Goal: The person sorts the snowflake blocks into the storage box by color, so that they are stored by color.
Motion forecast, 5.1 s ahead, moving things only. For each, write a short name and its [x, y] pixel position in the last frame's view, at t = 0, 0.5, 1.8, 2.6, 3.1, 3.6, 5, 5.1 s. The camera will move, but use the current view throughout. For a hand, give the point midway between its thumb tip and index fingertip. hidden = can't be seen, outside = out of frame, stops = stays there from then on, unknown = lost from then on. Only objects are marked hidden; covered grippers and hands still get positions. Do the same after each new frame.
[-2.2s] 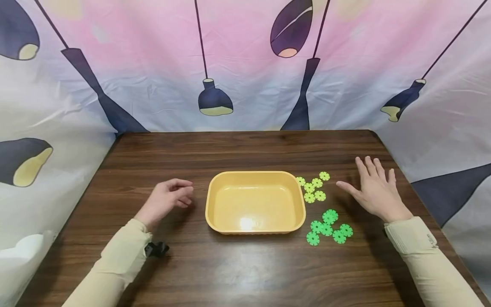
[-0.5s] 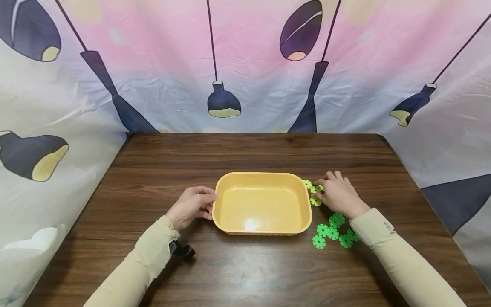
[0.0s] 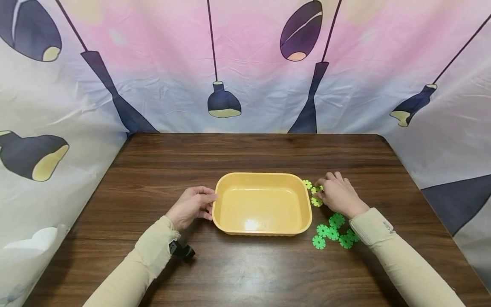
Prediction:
yellow snowflake block: [315, 190] [315, 190] [315, 191] [316, 173] [302, 172] [282, 172] [241, 191] [240, 193]
right hand: [310, 192] [310, 192] [311, 190] [313, 174] [298, 172] [278, 171] [236, 197] [236, 198]

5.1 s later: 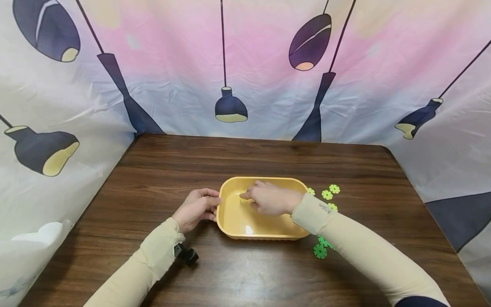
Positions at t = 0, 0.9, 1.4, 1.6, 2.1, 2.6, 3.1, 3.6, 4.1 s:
right hand: [240, 202] [237, 207] [238, 206] [237, 203] [252, 188] [299, 170] [305, 191] [304, 196] [306, 201]

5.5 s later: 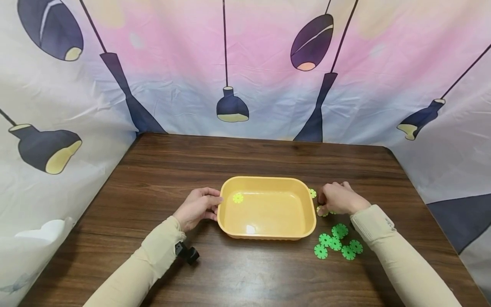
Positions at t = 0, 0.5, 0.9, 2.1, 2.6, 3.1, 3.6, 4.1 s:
yellow snowflake block: [323, 211] [322, 211] [322, 211] [322, 205] [318, 189] [308, 184] [288, 189] [270, 194]
right hand: [313, 210] [314, 210] [312, 208] [316, 204] [315, 188] [302, 182] [280, 188] [264, 196]

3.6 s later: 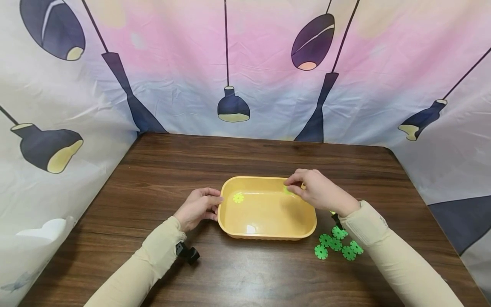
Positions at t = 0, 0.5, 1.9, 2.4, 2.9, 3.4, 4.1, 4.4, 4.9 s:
yellow snowflake block: [288, 189] [270, 194] [248, 198] stops
right hand: [281, 188] [265, 196] [245, 206] [245, 207] [253, 197] [281, 171] [307, 188] [305, 191] [306, 193]

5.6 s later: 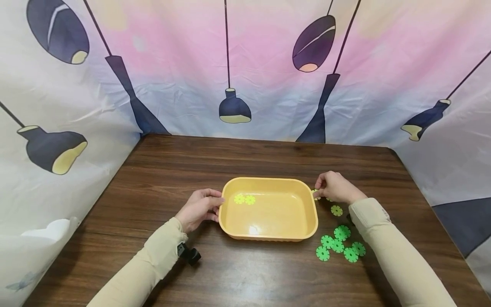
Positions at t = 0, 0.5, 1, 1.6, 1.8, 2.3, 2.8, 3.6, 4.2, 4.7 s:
yellow snowflake block: [316, 195] [316, 175] [296, 181] [275, 196] [274, 198] [267, 191] [260, 197] stops
right hand: [310, 193] [313, 176] [294, 181] [271, 195] [269, 196] [260, 190] [255, 196] [258, 198] [256, 195] [259, 183]

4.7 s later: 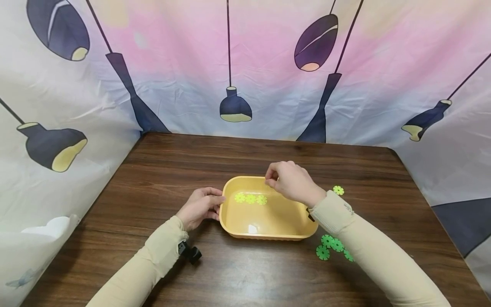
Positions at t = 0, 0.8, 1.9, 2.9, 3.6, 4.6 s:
right hand: [260, 183] [315, 172] [334, 187] stops

